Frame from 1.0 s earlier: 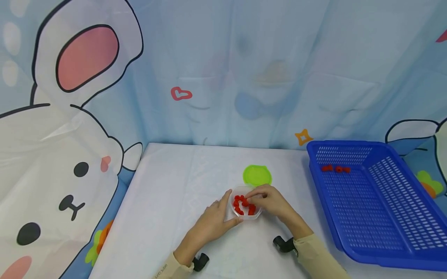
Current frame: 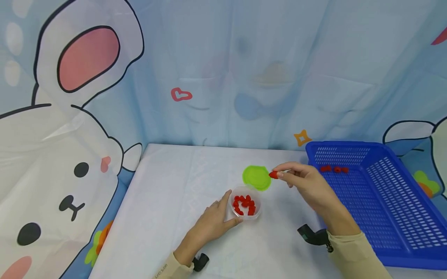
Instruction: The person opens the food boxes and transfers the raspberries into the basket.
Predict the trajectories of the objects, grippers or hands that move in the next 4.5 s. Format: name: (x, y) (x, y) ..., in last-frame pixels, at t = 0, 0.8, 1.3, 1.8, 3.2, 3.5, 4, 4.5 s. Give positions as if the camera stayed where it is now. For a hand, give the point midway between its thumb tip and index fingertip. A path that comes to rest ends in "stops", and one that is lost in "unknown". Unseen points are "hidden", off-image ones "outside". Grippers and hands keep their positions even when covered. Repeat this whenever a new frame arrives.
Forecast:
red raspberry: (274, 174) hidden hidden (351, 174) stops

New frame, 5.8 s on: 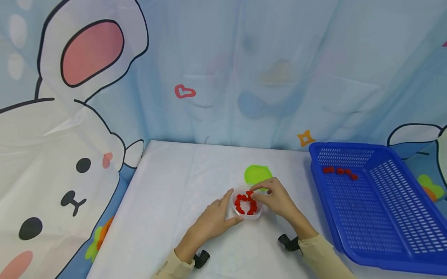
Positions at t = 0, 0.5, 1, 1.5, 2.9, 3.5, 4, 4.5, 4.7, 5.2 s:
red raspberry: (249, 193) (266, 183) (321, 154) (326, 171) (326, 174) stops
right hand: (263, 193) (278, 183) (332, 154) (339, 166) (328, 152) (300, 159) (279, 172) (264, 187) (260, 191) (254, 197)

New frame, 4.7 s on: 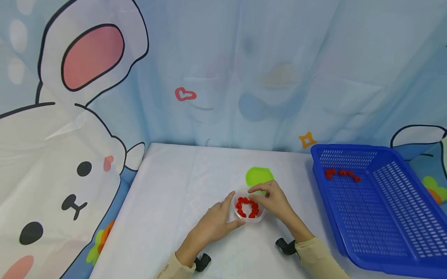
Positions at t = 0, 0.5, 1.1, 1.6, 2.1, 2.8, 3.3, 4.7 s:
red raspberry: hidden hidden hidden (249, 200) (252, 196) (288, 173) (336, 159) (337, 176)
right hand: (261, 193) (255, 199) (254, 201) (258, 200) (266, 197) (300, 176) (346, 160) (340, 159)

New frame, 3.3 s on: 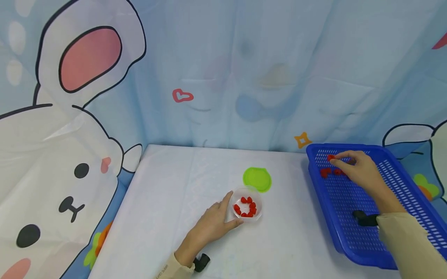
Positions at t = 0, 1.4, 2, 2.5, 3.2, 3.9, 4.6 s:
red raspberry: (331, 158) (333, 174) stops
right hand: (340, 159) (335, 158) (294, 166) (270, 180) (258, 205) (258, 211) (257, 206)

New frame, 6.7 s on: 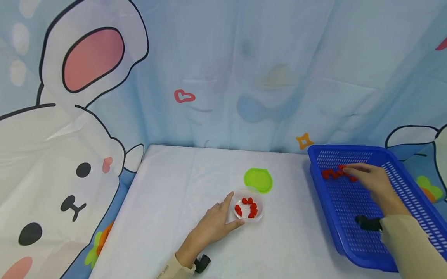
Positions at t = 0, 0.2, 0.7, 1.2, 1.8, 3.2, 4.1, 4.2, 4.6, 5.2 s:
red raspberry: (342, 167) (342, 172) (343, 177) stops
right hand: (355, 166) (358, 170) (357, 177) (356, 170) (319, 162) (253, 200) (253, 205) stops

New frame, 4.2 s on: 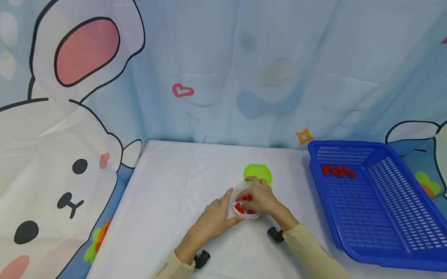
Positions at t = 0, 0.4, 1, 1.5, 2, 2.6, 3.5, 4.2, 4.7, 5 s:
red raspberry: (237, 206) (237, 206) (239, 207) (238, 205) (244, 197) (272, 185) (336, 169) (332, 175) (333, 180) hidden
right hand: (252, 200) (253, 202) (253, 203) (253, 202) (260, 195) (286, 184) (348, 167) (347, 173) (338, 157) (316, 162)

